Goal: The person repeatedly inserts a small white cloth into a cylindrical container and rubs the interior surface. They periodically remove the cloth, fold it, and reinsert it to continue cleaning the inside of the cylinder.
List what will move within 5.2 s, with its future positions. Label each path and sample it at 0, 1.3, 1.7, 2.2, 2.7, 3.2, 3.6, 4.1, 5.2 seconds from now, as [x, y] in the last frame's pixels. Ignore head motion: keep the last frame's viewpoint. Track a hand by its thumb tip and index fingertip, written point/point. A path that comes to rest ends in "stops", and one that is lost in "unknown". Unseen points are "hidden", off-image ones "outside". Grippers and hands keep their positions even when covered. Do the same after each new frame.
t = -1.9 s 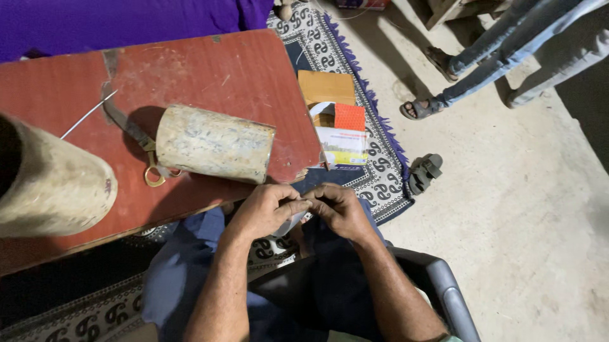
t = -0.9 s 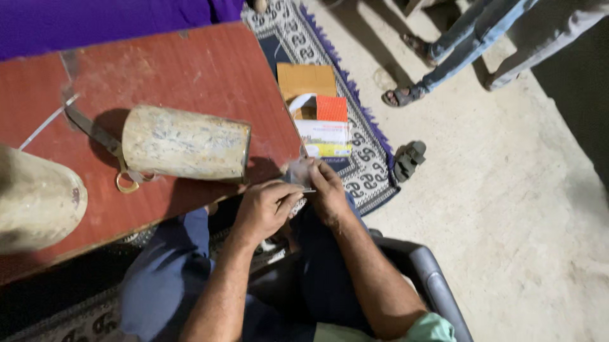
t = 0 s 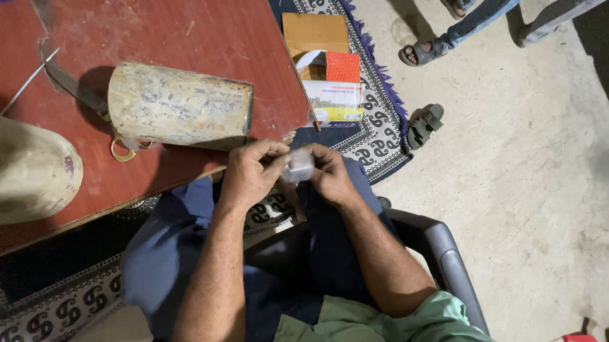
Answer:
small translucent white strip: [298, 166] [296, 176] [298, 180] [296, 175] [282, 186] [286, 186] [293, 178] [297, 157] [255, 154]
left hand: [286, 158]/[285, 149] [289, 163]/[289, 154] [288, 162]/[288, 157] [286, 154]/[280, 157] [289, 164]/[294, 167] [289, 173]/[284, 180] [292, 164]/[286, 166] [289, 148]/[291, 144] [204, 145]/[206, 138]
right hand: [294, 166]/[293, 158] [302, 163]/[298, 158] [300, 161]/[296, 160] [292, 159]/[295, 158] [295, 170]/[289, 158] [292, 172]/[288, 169] [294, 166]/[295, 166] [308, 153]/[305, 148] [259, 166]/[264, 153]

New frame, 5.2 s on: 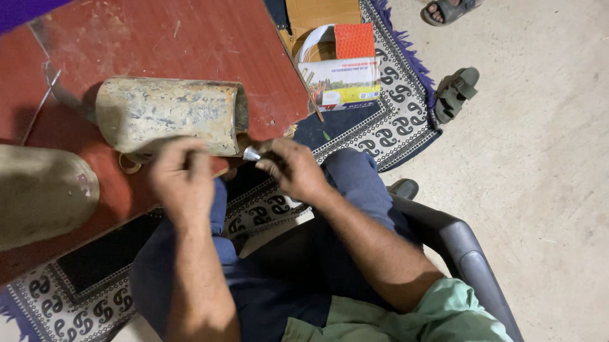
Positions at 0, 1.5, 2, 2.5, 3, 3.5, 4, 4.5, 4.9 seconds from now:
short worn metal cylinder: [170, 117] [162, 136] [161, 137] [163, 135] stops
left hand: [200, 151]/[201, 144] [87, 130]/[98, 122] [85, 131]/[103, 129] [89, 129]/[104, 133] [93, 129]/[103, 143] [93, 123]/[102, 139] [94, 125]/[101, 135] [93, 122]/[101, 132] [88, 126]/[104, 133]
right hand: [258, 166]/[262, 151] [226, 153]/[224, 141] [230, 150]/[218, 140] [229, 151]/[227, 142] [241, 152]/[237, 145] [241, 155]/[239, 148] [238, 157]/[236, 146] [237, 158]/[234, 146] [236, 150]/[236, 144]

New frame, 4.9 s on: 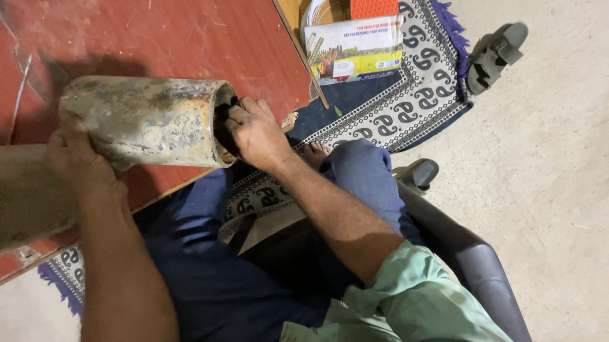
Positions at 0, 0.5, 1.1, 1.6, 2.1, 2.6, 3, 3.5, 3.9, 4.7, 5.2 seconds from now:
short worn metal cylinder: [148, 122] [150, 121] [150, 121] [149, 122] [145, 121] [141, 136] [143, 152] [145, 151] [164, 132] [170, 81] [149, 98]
small translucent white strip: hidden hidden hidden hidden hidden hidden hidden hidden [82, 165] [96, 170] [109, 174]
left hand: [65, 117]/[87, 122] [68, 115]/[87, 128] [69, 118]/[85, 131] [33, 116]/[80, 103] [50, 115]/[84, 110] [57, 123]/[82, 120] [74, 114]/[92, 111] [89, 107]/[100, 106] [51, 123]/[49, 119] [99, 172]/[91, 161] [120, 189]/[106, 175]
right hand: [231, 138]/[230, 131] [237, 142]/[234, 130] [235, 138]/[231, 125] [235, 139]/[230, 121] [228, 141]/[230, 129] [225, 151]/[222, 134] [223, 160]/[217, 137] [217, 147]/[224, 141] [226, 133]/[230, 124] [246, 112]/[241, 114] [233, 146]/[233, 140]

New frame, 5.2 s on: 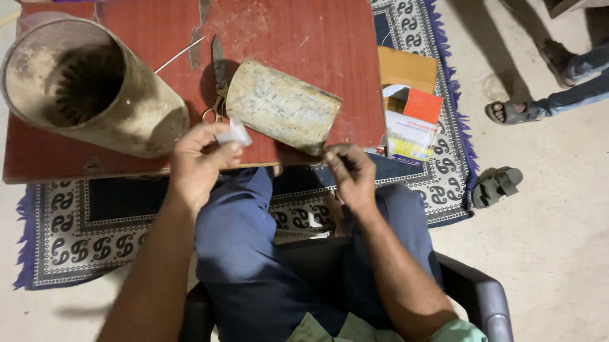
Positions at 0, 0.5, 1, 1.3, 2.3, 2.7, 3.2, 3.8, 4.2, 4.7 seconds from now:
small translucent white strip: [234, 134] [275, 211] [193, 207] [201, 210] [223, 198] [212, 199] [254, 238] [303, 231] [302, 234] [315, 220]
roll of translucent white film: hidden hidden [54, 30] [54, 30] outside [40, 55] [234, 132] [222, 153] [220, 145] [220, 152]
left hand: [236, 147]/[233, 134] [272, 206]/[274, 211] [147, 196]/[156, 195] [25, 111]/[22, 113] outside [21, 42]/[30, 32] [210, 129]/[217, 115] [210, 153]/[202, 139] [212, 138]/[209, 126] [286, 198]/[284, 178]
right hand: [327, 155]/[327, 152] [281, 198]/[278, 195] [205, 217]/[207, 214] [208, 221]/[212, 217] [228, 211]/[236, 207] [216, 211]/[222, 206] [268, 236]/[269, 235] [306, 234]/[308, 238] [304, 239]/[307, 239] [330, 220]/[328, 220]

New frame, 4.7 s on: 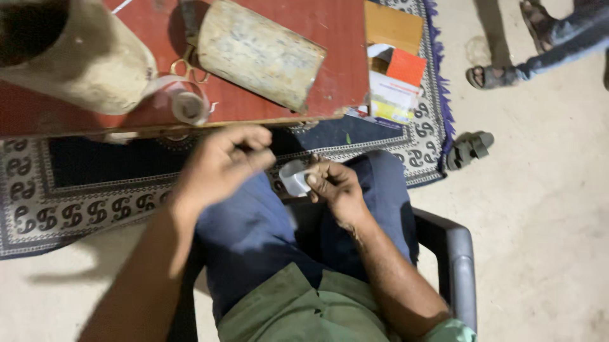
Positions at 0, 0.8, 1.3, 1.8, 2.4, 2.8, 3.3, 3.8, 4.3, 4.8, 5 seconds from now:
small translucent white strip: [295, 179] [335, 223] [326, 230] [333, 246] [333, 238] [327, 234] [326, 237] [302, 231] [310, 225] [313, 229] [319, 225]
left hand: [265, 154]/[262, 134] [323, 207]/[325, 213] [327, 218]/[331, 212] [329, 221]/[329, 207] [317, 214]/[325, 205] [318, 213]/[318, 203] [322, 209]/[317, 205] [289, 205]/[290, 192] [303, 208]/[302, 206] [311, 209]/[312, 206] [324, 204]/[322, 201]
right hand: [309, 179]/[308, 179] [338, 215]/[335, 206] [339, 225]/[333, 214] [341, 221]/[339, 211] [340, 218]/[338, 213] [338, 217]/[335, 213] [329, 226]/[338, 212] [336, 232]/[330, 217] [337, 223]/[332, 216] [330, 223]/[335, 214] [337, 214]/[340, 202]

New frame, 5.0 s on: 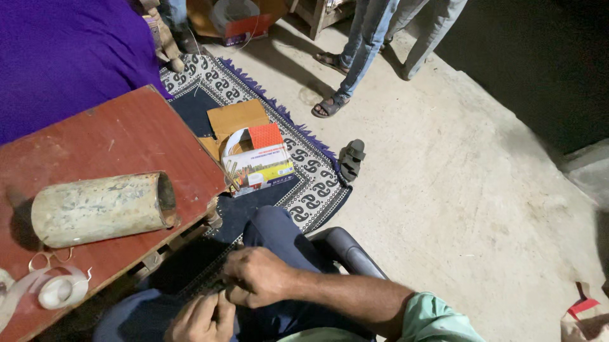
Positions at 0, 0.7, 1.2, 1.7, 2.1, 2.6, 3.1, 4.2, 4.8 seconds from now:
small translucent white strip: [230, 312] [233, 288] [239, 308] [242, 319] [245, 314] [242, 309] [243, 321] [224, 333] hidden
left hand: [221, 291]/[219, 290] [210, 293]/[202, 282] [220, 299]/[215, 290] [222, 302]/[215, 293] [225, 304]/[215, 294] [216, 305]/[214, 296] [223, 300]/[220, 304] [226, 310]/[227, 314] [228, 301]/[223, 307]
right hand: [236, 292]/[232, 279] [238, 280]/[236, 262] [241, 291]/[231, 289] [233, 296]/[226, 288] [235, 297]/[227, 288] [238, 290]/[232, 291] [234, 301]/[229, 291] [232, 308]/[230, 303] [233, 304]/[232, 294]

